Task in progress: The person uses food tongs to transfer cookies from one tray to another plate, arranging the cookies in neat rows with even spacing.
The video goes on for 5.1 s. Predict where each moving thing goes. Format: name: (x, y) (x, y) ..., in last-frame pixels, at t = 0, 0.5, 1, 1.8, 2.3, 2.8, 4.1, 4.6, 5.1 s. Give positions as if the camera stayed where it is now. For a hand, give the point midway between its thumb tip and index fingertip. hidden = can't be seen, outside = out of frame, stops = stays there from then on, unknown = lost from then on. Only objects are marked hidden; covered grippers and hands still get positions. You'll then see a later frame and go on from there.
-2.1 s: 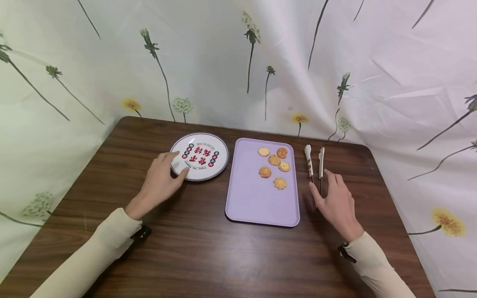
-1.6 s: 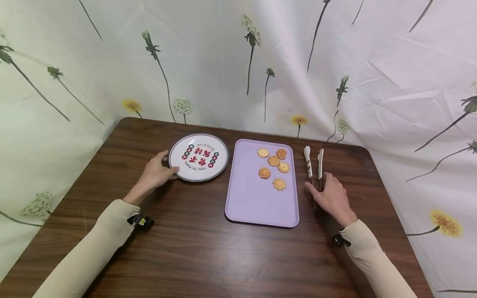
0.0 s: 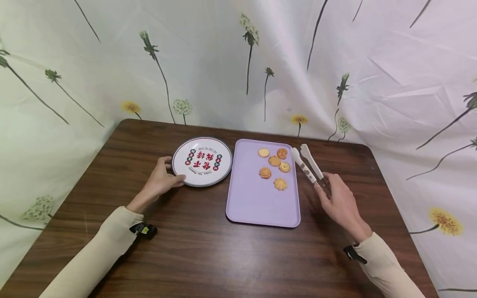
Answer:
white-tipped food tongs: (312, 170) (297, 187) (298, 193) (299, 192) (292, 183) (269, 166) (213, 158) (207, 155) (219, 150)
yellow flower-shaped cookie: (280, 184) (280, 184) (280, 184) (283, 181) (276, 171) (252, 157) (198, 151) (195, 149) (192, 151)
right hand: (308, 180) (299, 198) (299, 204) (301, 203) (294, 193) (268, 177) (212, 163) (208, 159) (219, 154)

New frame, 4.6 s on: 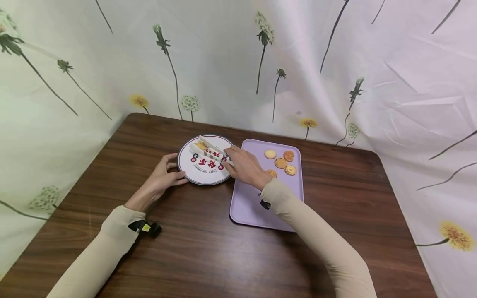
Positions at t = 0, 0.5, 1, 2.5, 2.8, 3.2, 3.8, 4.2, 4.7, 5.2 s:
white-tipped food tongs: (215, 154) (227, 149) (270, 159) (289, 185) (290, 184) (288, 181) (276, 169) (260, 161) (243, 161) (235, 161)
brown swirl cookie: (272, 174) (272, 174) (272, 174) (273, 174) (273, 173) (272, 169) (259, 158) (244, 150) (227, 152) (220, 152)
right hand: (214, 158) (226, 154) (270, 166) (291, 193) (290, 194) (289, 189) (276, 176) (259, 168) (243, 166) (233, 165)

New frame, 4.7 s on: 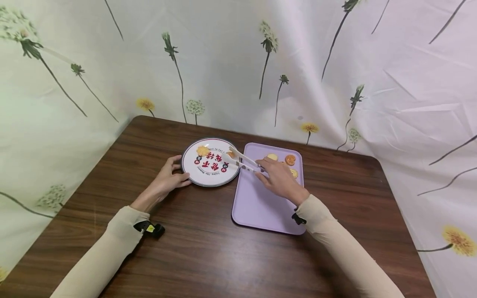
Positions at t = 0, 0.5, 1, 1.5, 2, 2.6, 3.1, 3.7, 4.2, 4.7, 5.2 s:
white-tipped food tongs: (245, 163) (238, 163) (234, 162) (234, 162) (254, 159) (288, 168) (301, 176) (309, 184) (307, 183) (303, 181) (286, 173)
brown swirl cookie: (230, 154) (223, 154) (219, 154) stops
yellow swirl cookie: (294, 174) (294, 174) (294, 174) (294, 174) (294, 174) (294, 174) (294, 174) (294, 174) (293, 173) (287, 170) (270, 161)
right hand: (245, 168) (236, 167) (232, 167) (233, 167) (253, 167) (286, 174) (301, 184) (310, 191) (309, 192) (303, 190) (285, 181)

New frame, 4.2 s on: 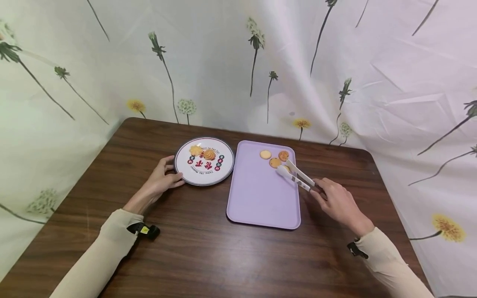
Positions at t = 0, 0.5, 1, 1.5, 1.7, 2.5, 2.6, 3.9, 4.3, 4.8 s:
white-tipped food tongs: (300, 179) (296, 176) (278, 169) (257, 163) (248, 163) (239, 166) (239, 166) (281, 166) (289, 171) (291, 172)
yellow swirl cookie: (285, 169) (279, 166) (262, 158) (241, 154) (232, 154) (224, 159) stops
right hand: (301, 188) (295, 185) (277, 177) (256, 170) (248, 171) (238, 172) (238, 172) (280, 174) (287, 178) (291, 181)

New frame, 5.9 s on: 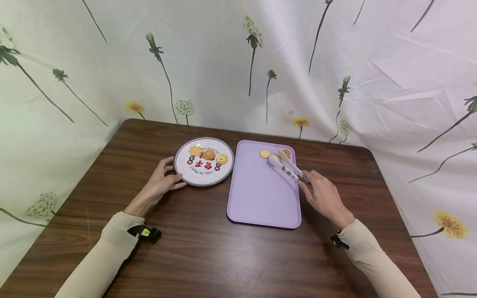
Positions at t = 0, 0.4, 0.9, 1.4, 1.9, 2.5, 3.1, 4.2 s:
white-tipped food tongs: (290, 168) (280, 164) (258, 161) (232, 164) (213, 168) (204, 168) (208, 164) (273, 159)
golden flat round cookie: (277, 157) (266, 153) (243, 150) (216, 154) (198, 160) (190, 161) stops
right hand: (289, 178) (278, 174) (258, 170) (232, 170) (214, 173) (205, 174) (210, 170) (272, 166)

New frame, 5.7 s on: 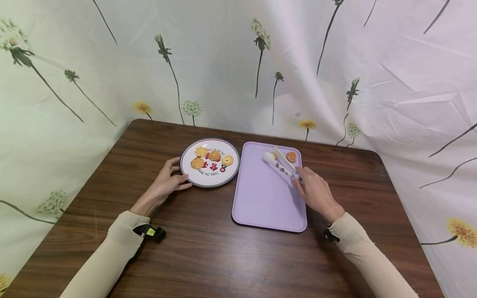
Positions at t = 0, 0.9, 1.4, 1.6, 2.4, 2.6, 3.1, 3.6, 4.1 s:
white-tipped food tongs: (285, 166) (260, 166) (236, 171) (230, 173) (224, 173) (225, 171) (247, 164) (280, 164) (293, 166)
pale round cookie: (272, 156) (245, 156) (221, 164) (215, 166) (211, 166) stops
right hand: (283, 174) (259, 174) (237, 178) (231, 180) (226, 180) (226, 177) (248, 172) (278, 172) (291, 174)

